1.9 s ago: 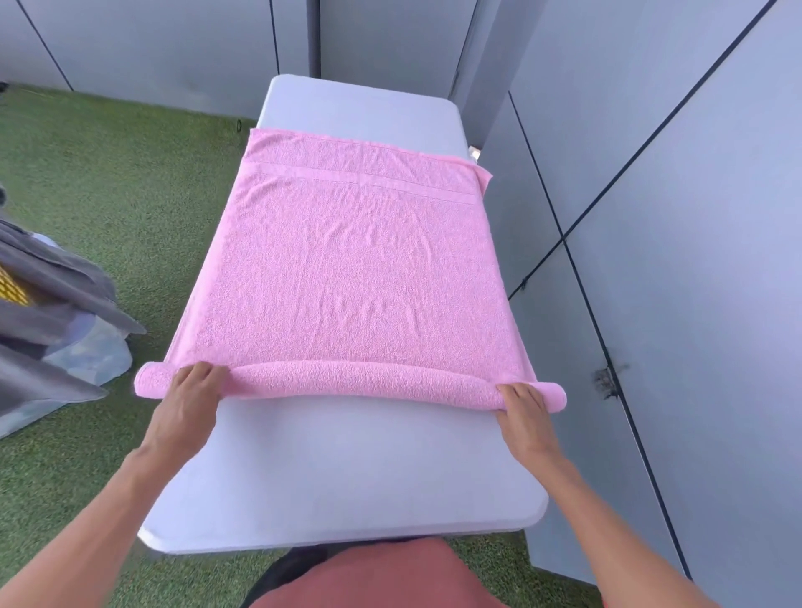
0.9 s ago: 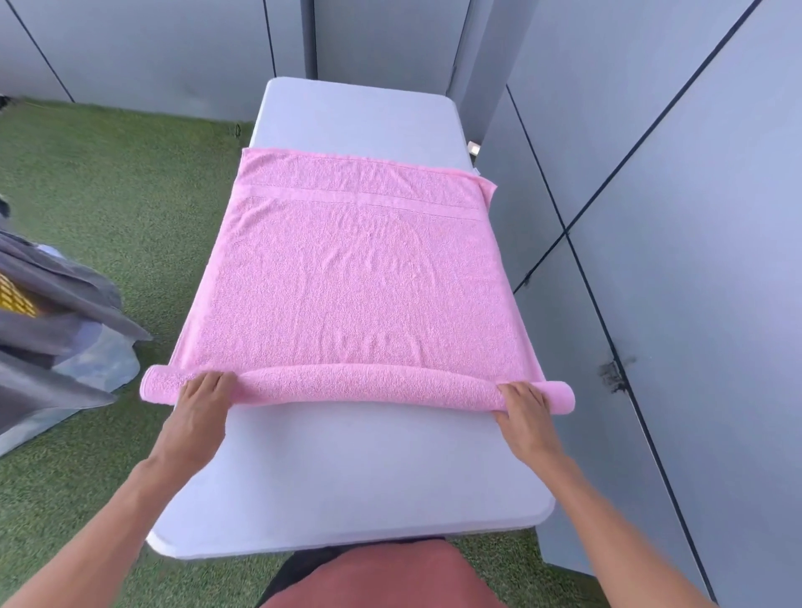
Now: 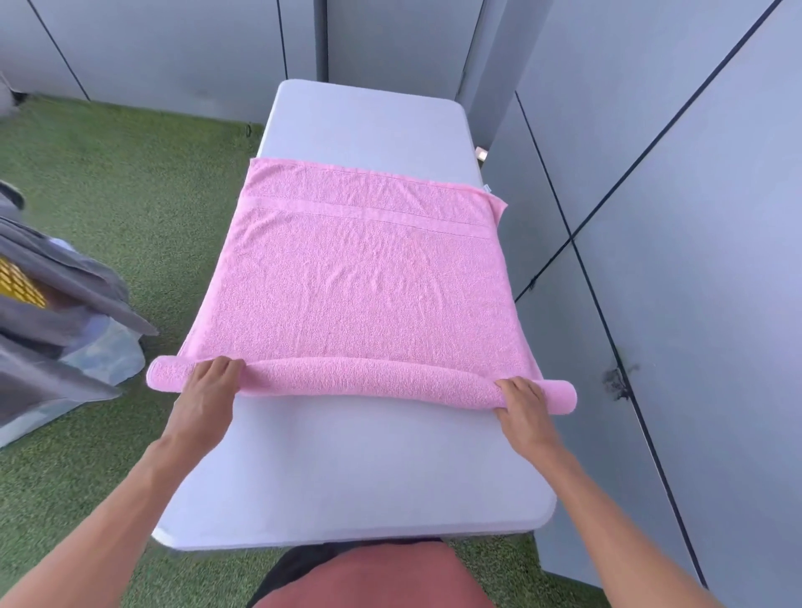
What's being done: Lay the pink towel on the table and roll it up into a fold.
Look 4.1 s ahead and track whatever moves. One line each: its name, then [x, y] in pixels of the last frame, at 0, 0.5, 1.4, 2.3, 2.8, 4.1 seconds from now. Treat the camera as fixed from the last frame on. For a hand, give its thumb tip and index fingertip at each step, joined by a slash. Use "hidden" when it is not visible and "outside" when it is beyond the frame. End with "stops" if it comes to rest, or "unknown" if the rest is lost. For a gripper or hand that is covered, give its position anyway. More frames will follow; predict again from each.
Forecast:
pink towel: [363, 296] [363, 312] [361, 318] [363, 325] [362, 320] [359, 349]
left hand: [220, 394]/[234, 374] [222, 395]/[230, 385] [234, 400]/[239, 380] [243, 394]/[252, 368] [245, 401]/[249, 370] [233, 410]/[248, 382]

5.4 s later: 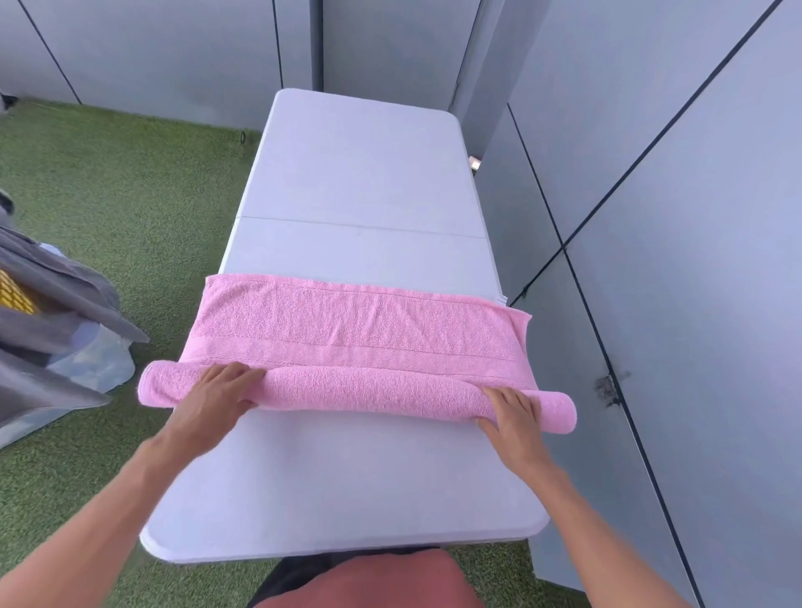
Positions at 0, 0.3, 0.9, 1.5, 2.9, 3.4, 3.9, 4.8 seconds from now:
pink towel: [358, 359] [361, 376] [361, 387] [366, 378] [363, 407] [363, 387] [380, 389] [408, 399]
left hand: [249, 409]/[259, 374] [252, 412]/[262, 379] [247, 421]/[260, 391] [239, 411]/[253, 370] [243, 419]/[253, 384] [233, 410]/[236, 371] [381, 422]/[346, 417] [397, 414]/[409, 438]
right hand: [478, 422]/[482, 391] [485, 423]/[487, 396] [481, 435]/[484, 409] [486, 426]/[492, 394] [476, 428]/[485, 404] [503, 413]/[506, 388] [400, 419]/[420, 396] [411, 475]/[452, 386]

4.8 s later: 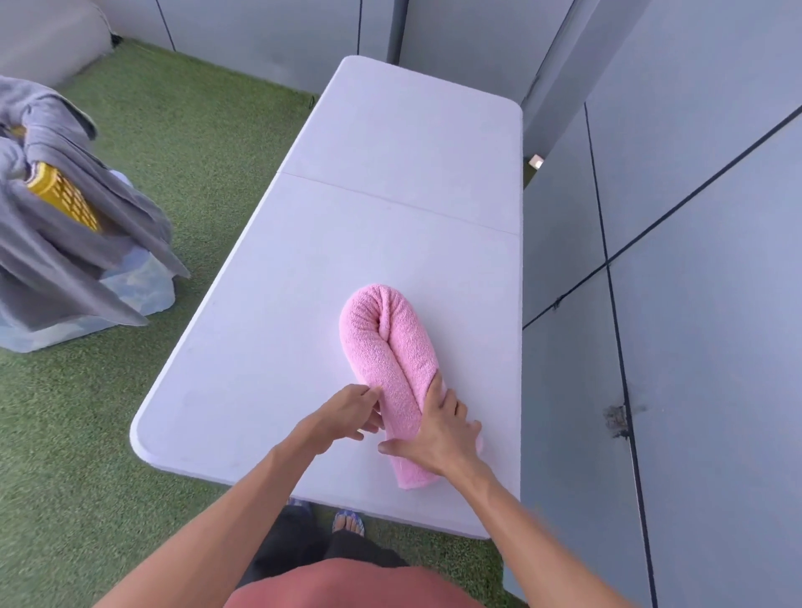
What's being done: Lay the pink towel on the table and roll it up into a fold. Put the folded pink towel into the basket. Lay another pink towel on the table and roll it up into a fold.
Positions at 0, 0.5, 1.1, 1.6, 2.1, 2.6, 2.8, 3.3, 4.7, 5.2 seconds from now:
pink towel: [393, 374] [281, 338] outside outside outside outside outside outside outside hidden
left hand: [378, 385]/[386, 411] [233, 365]/[230, 359] outside outside outside outside outside outside outside outside
right hand: [379, 446]/[441, 373] [279, 396]/[316, 334] outside outside outside outside outside outside outside outside

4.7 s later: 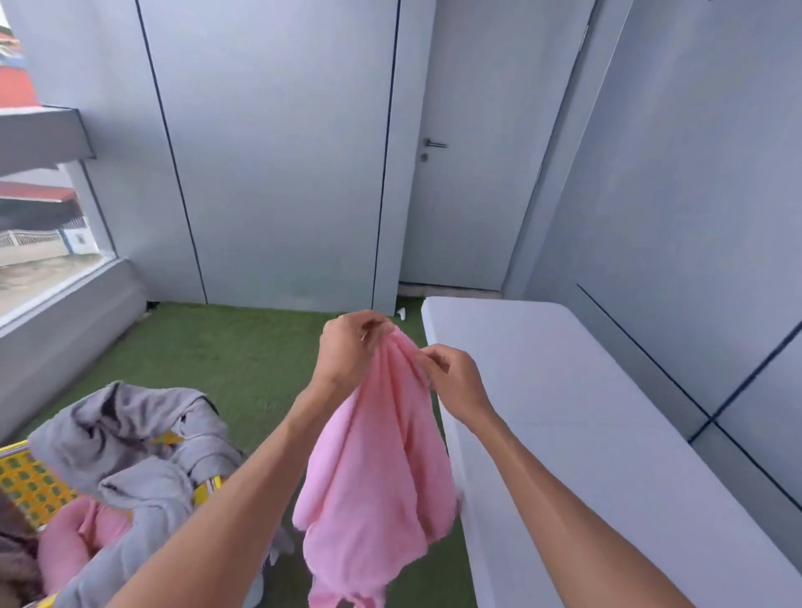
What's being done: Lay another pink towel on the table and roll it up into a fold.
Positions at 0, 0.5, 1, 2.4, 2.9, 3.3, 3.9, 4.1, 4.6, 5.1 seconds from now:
pink towel: [376, 470] [406, 306] [380, 240] [390, 191] [384, 200] [385, 194] [385, 203] [386, 209] [367, 215] [378, 210]
left hand: [388, 326]/[392, 332] [387, 242]/[387, 247] [368, 206]/[351, 220] [393, 174]/[393, 176] [391, 165]/[391, 169] [379, 166]/[378, 169] [392, 232]/[381, 215] [382, 218]/[383, 213] [387, 199]/[384, 200] [372, 202]/[359, 210]
right hand: [413, 352]/[410, 366] [410, 244]/[409, 257] [421, 191]/[419, 198] [398, 164]/[400, 173] [409, 193]/[409, 195] [412, 187]/[411, 190] [397, 175]/[396, 178] [406, 167]/[404, 170] [389, 202]/[393, 203] [419, 195]/[421, 200]

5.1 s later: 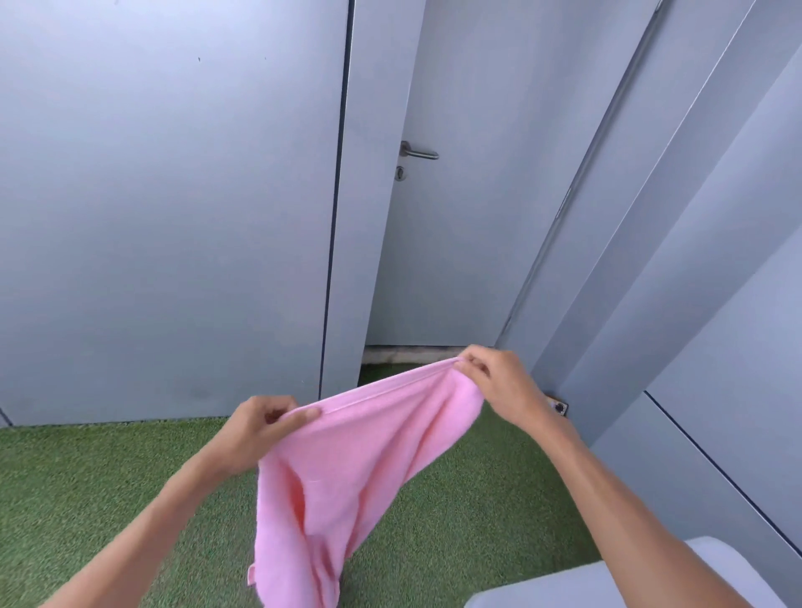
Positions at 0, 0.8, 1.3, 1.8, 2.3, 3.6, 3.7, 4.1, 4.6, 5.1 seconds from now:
pink towel: [345, 464] [365, 490] [406, 531] [457, 574] [470, 571] outside outside outside outside outside
left hand: [321, 414]/[278, 432] [311, 442]/[273, 448] [366, 494]/[360, 511] [468, 570]/[474, 575] [488, 604]/[483, 593] outside outside unknown
right hand: [454, 363]/[456, 372] [472, 384]/[474, 393] [557, 506]/[545, 498] [690, 539]/[685, 547] [752, 551]/[751, 563] outside outside outside unknown

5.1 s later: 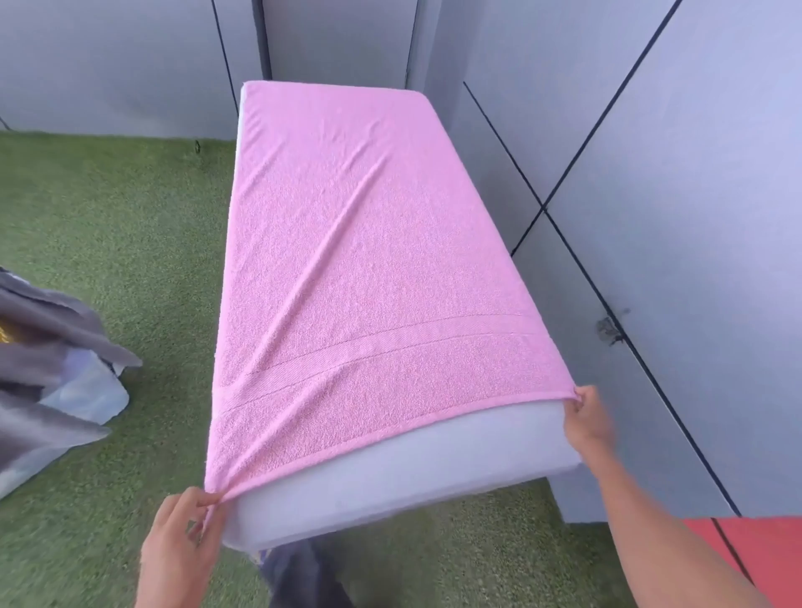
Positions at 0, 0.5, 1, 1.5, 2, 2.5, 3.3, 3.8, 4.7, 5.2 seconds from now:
pink towel: [363, 263] [360, 263] [359, 262] [366, 267] [398, 260] [398, 260] [360, 201] [326, 159] [288, 95] [303, 112]
left hand: [222, 511]/[225, 504] [270, 501]/[280, 478] [275, 482]/[280, 476] [291, 469]/[281, 470] [146, 341]/[151, 345] [129, 197]/[136, 202] [228, 78]/[245, 78] [238, 77]/[236, 79] [235, 91]/[246, 91] [227, 143]/[237, 139]
right hand: [574, 401]/[573, 400] [538, 424]/[533, 419] [545, 420]/[545, 419] [530, 410]/[526, 409] [237, 330]/[243, 326] [187, 208]/[193, 207] [238, 98]/[251, 100] [238, 95]/[241, 99] [239, 95]/[249, 102] [236, 166]/[242, 167]

